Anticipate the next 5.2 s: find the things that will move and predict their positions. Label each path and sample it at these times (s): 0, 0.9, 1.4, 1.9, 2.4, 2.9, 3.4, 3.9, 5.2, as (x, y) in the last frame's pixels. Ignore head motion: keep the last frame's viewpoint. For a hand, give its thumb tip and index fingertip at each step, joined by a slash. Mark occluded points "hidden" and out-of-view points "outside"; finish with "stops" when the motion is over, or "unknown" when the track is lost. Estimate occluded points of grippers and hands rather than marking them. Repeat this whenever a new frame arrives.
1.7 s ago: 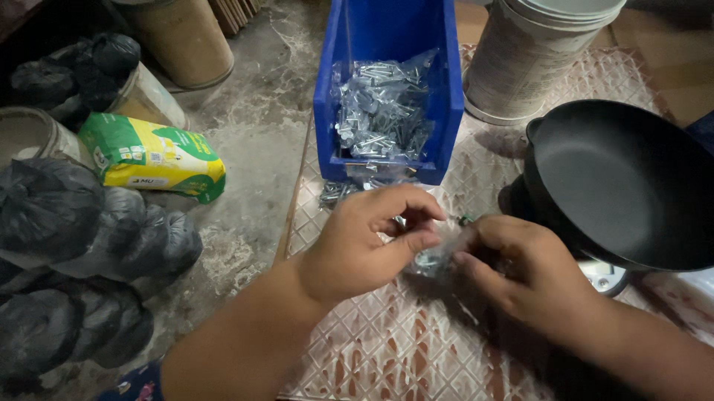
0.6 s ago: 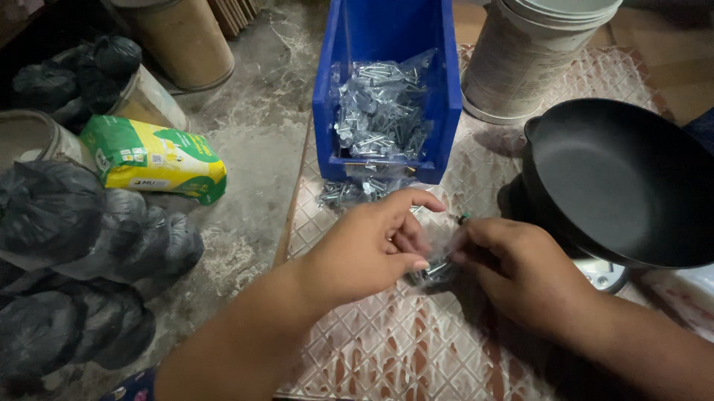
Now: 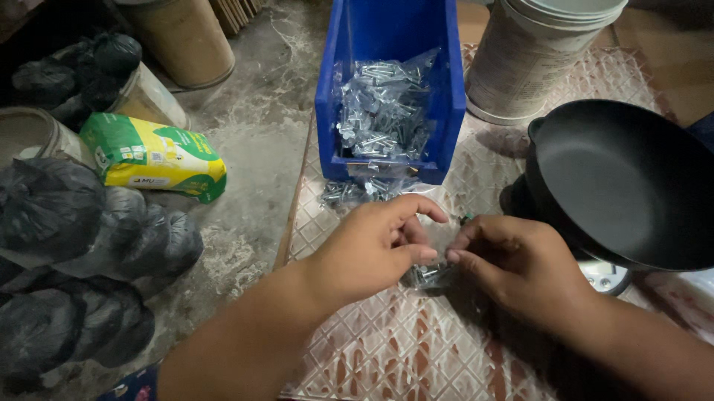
left hand: (431, 255)/(445, 229) (429, 229)/(436, 231) (443, 247)/(444, 233) (433, 229)/(429, 240) (440, 237)/(436, 242) (427, 241)/(419, 246) (441, 254)/(439, 253) (439, 242)/(444, 240) (445, 252)/(441, 253)
right hand: (448, 257)/(457, 264) (458, 256)/(446, 252) (451, 257)/(441, 255) (454, 258)/(465, 251) (445, 254)/(461, 263) (448, 251)/(437, 240) (445, 258)/(444, 248) (443, 264)/(452, 257) (448, 256)/(462, 254)

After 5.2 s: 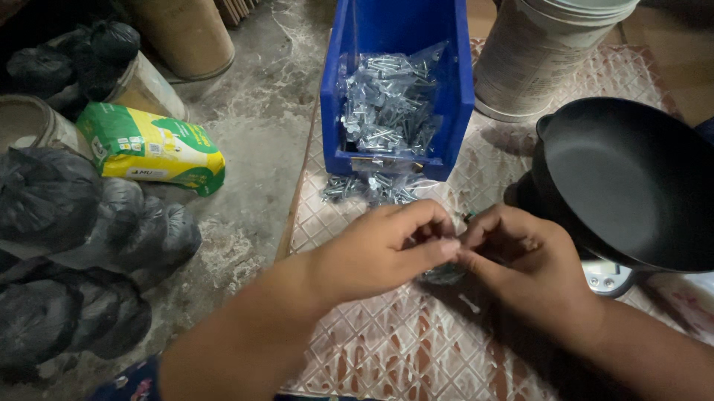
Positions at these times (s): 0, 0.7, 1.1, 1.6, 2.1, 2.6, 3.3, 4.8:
small clear bag of screws: (442, 272) (437, 267) (439, 265) (441, 264) (436, 267) (434, 264) (432, 266) (440, 252)
left hand: (453, 249)/(448, 250) (429, 242)/(441, 247) (428, 241)/(446, 249) (438, 247)/(441, 248) (419, 249)/(436, 252) (414, 240)/(430, 251) (429, 246)/(432, 248) (449, 231)/(451, 234)
right hand: (454, 254)/(468, 251) (456, 250)/(452, 254) (452, 251)/(453, 255) (446, 250)/(451, 250) (463, 255)/(452, 262) (478, 259)/(452, 255) (459, 264)/(448, 257) (455, 246)/(462, 251)

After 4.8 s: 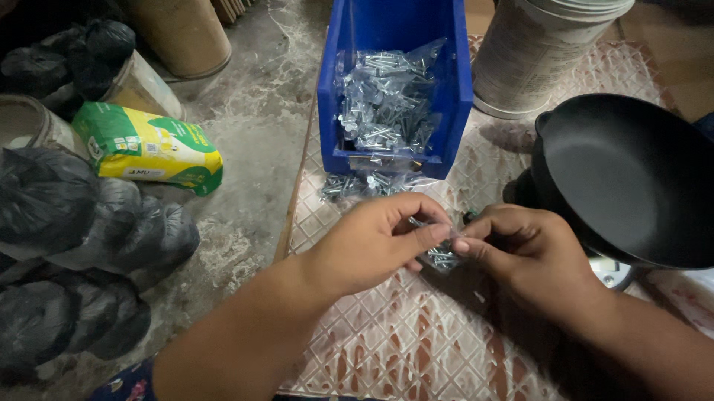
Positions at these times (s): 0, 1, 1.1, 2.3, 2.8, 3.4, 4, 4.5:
small clear bag of screws: (440, 252) (431, 251) (431, 250) (421, 244) (425, 251) (435, 258) (409, 211) (410, 64)
small green stapler: (471, 217) (472, 240) (469, 241) (459, 266) (457, 262) (460, 265) (477, 231) (464, 239)
left hand: (448, 230)/(450, 233) (433, 232)/(427, 238) (432, 231)/(424, 236) (446, 254)/(447, 253) (450, 287)/(454, 243) (460, 288)/(444, 256) (433, 231)/(423, 189) (416, 189)/(369, 88)
right hand: (455, 245)/(461, 250) (470, 270)/(495, 245) (469, 266)/(492, 249) (453, 288)/(462, 256) (465, 284)/(469, 253) (468, 282)/(477, 274) (476, 258)/(496, 221) (464, 259)/(476, 232)

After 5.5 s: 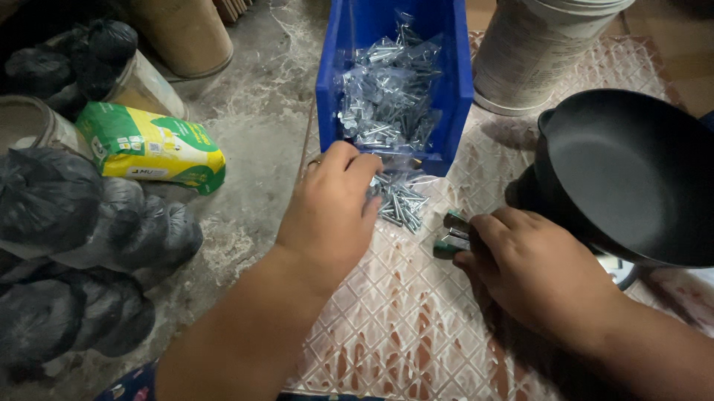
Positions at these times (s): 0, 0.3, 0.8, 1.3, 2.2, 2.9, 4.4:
small green stapler: (460, 238) (460, 237) (464, 230) (461, 224) (455, 211) stops
small clear bag of screws: hidden (366, 184) (399, 208) (442, 238) (437, 257) (441, 261) (428, 258)
left hand: (372, 201)/(379, 170) (334, 197)/(376, 172) (394, 202)/(428, 206) (468, 286)/(461, 189) (437, 243)/(446, 213) (433, 267)/(445, 228) (436, 224)/(438, 230)
right hand: (458, 261)/(482, 246) (460, 260)/(484, 244) (450, 259)/(463, 195) (460, 270)/(457, 221) (452, 292)/(446, 274) (452, 295)/(465, 200) (452, 249)/(441, 246)

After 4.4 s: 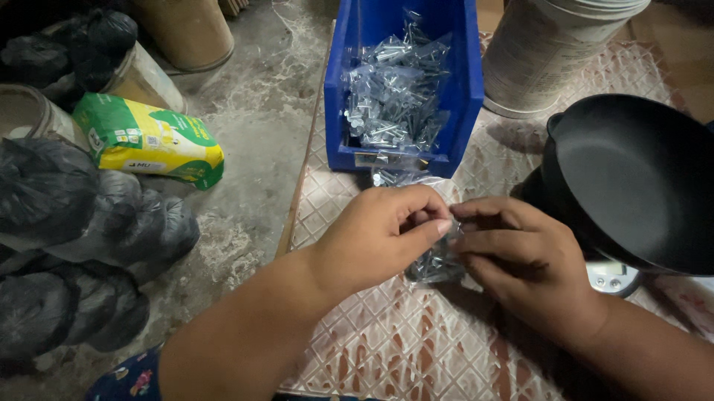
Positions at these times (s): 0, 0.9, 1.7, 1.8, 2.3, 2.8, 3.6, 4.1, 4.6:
left hand: (445, 226)/(447, 232) (453, 230)/(452, 243) (437, 240)/(442, 217) (438, 235)/(440, 233) (446, 239)/(451, 242) (447, 246)/(452, 239) (451, 244)/(451, 248) (450, 243)/(459, 235) (446, 238)/(446, 241)
right hand: (459, 252)/(449, 248) (460, 250)/(465, 257) (458, 246)/(449, 235) (460, 246)/(450, 239) (459, 246)/(446, 234) (452, 256)/(456, 244) (455, 251)/(458, 244) (452, 256)/(450, 243) (455, 260)/(455, 230)

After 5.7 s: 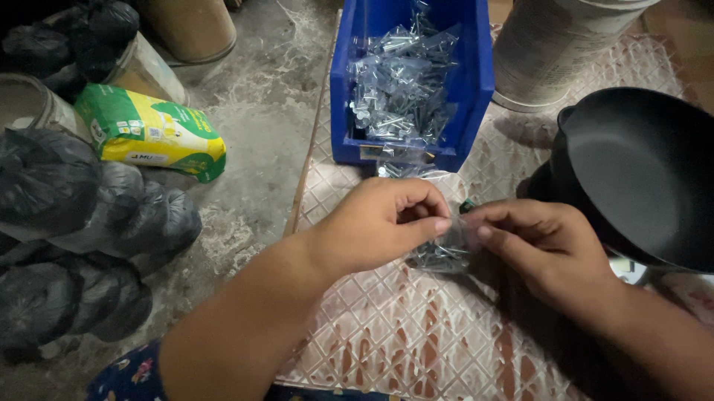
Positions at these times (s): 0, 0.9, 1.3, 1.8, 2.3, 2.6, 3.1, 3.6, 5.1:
small clear bag of screws: (443, 250) (440, 255) (438, 254) (440, 255) (443, 261) (443, 259) (445, 257) (442, 259) (450, 273)
left hand: (447, 224)/(447, 227) (459, 240)/(454, 239) (460, 233)/(452, 238) (438, 228)/(449, 237) (448, 235)/(452, 239) (444, 231)/(454, 240) (446, 237)/(459, 234) (440, 236)/(453, 239) (438, 255)/(461, 268)
right hand: (478, 232)/(461, 229) (456, 241)/(451, 227) (457, 242)/(457, 230) (463, 237)/(455, 237) (464, 233)/(464, 243) (470, 233)/(460, 241) (458, 247)/(461, 243) (460, 245)/(461, 249) (461, 269)/(453, 263)

